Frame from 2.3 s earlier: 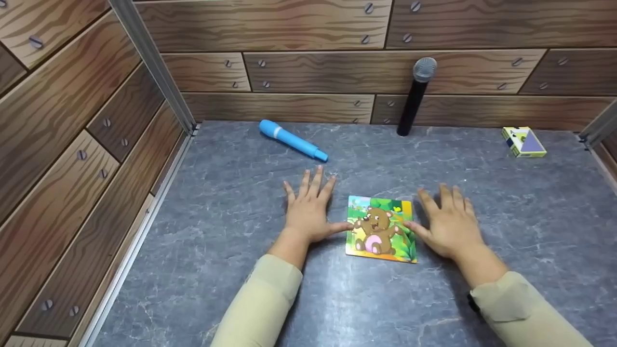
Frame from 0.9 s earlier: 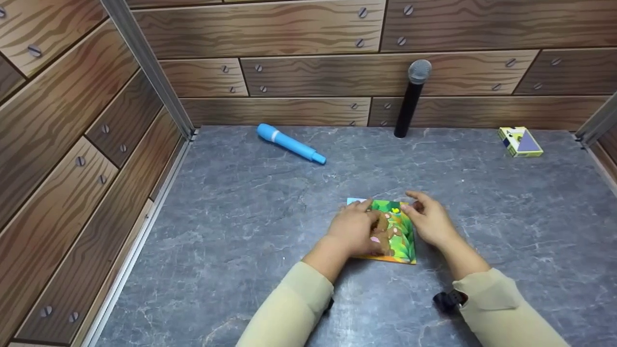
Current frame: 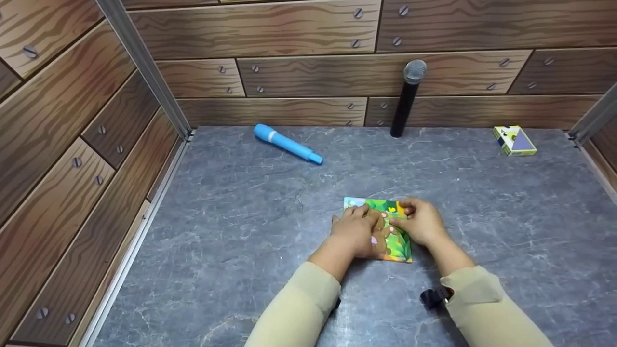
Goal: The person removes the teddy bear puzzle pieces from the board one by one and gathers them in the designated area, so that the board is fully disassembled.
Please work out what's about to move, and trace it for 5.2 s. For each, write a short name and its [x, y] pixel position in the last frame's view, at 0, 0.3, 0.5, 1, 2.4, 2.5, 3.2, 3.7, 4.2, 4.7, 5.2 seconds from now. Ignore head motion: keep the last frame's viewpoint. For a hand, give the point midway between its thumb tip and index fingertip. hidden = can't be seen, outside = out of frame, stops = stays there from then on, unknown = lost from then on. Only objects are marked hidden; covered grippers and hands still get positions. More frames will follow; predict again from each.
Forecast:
green puzzle piece with yellow flower: [391, 209] [391, 209] [391, 209] [392, 209] [393, 208] [393, 208] [402, 204] [417, 190] [420, 193] stops
right hand: [402, 215] [401, 215] [401, 216] [401, 217] [405, 216] [406, 216] [414, 205] [430, 193] stops

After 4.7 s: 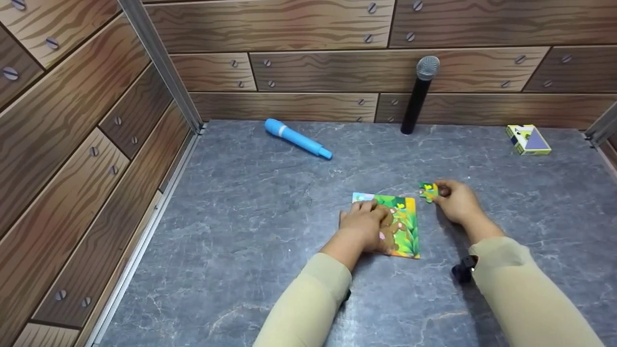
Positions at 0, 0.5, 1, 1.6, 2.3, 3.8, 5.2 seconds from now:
green and brown bear-head puzzle piece: [385, 200] [385, 200] [385, 200] [385, 200] [385, 200] [385, 202] [422, 184]
right hand: [439, 194] [440, 194] [441, 192] [432, 195] [399, 211] [399, 212] [437, 190]

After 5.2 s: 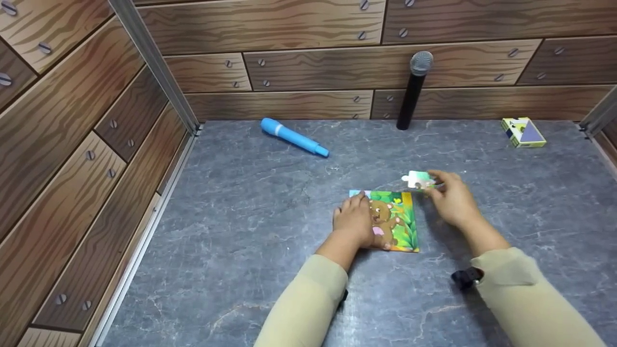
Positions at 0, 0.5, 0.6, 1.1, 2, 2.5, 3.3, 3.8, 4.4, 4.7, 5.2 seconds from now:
green and brown bear-head puzzle piece: [418, 179] [445, 173] [450, 174] [459, 179] [459, 183] stops
right hand: [433, 184] [459, 178] [463, 178] [472, 182] [472, 187] [471, 188] [476, 188] [457, 179] [396, 192] [382, 202] [376, 208]

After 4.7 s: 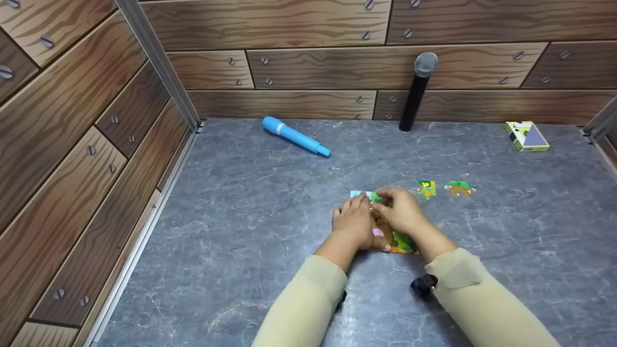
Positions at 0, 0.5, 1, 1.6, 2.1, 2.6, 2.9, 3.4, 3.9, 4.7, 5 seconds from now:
blue sky and green corner puzzle piece: [360, 194] [360, 194] [360, 194] [363, 201] [363, 202] [363, 201] [366, 198] [401, 180] [455, 169] [490, 183] [492, 187]
left hand: [386, 224] [385, 224] [384, 223] [371, 214] stops
right hand: [383, 203] [377, 210] [378, 211] [378, 213] [378, 213] [379, 211] [382, 207] [416, 189] [470, 178] [505, 189] [507, 194]

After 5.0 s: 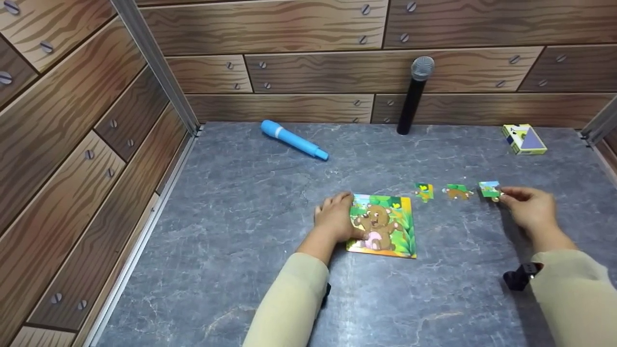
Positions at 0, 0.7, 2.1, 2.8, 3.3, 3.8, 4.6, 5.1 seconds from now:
right hand: [504, 197] [506, 199] [499, 197] [422, 215] [409, 227] stops

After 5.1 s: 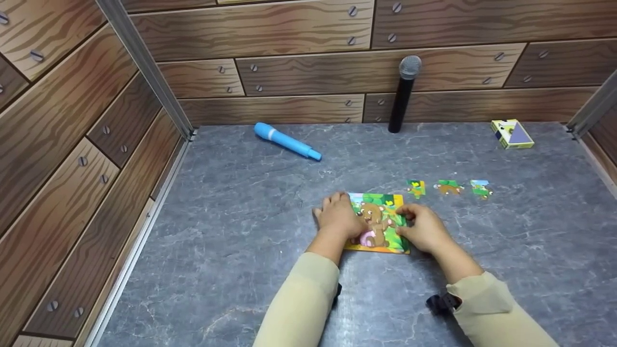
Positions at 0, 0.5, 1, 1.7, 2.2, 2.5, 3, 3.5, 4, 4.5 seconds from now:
leafy puzzle piece with bear paw: [391, 221] [391, 218] [392, 218] [415, 200] [484, 178] [508, 175] [517, 182] [513, 187] stops
right hand: [403, 225] [404, 225] [406, 222] [427, 205] [497, 181] [520, 178] [533, 184] [528, 188] stops

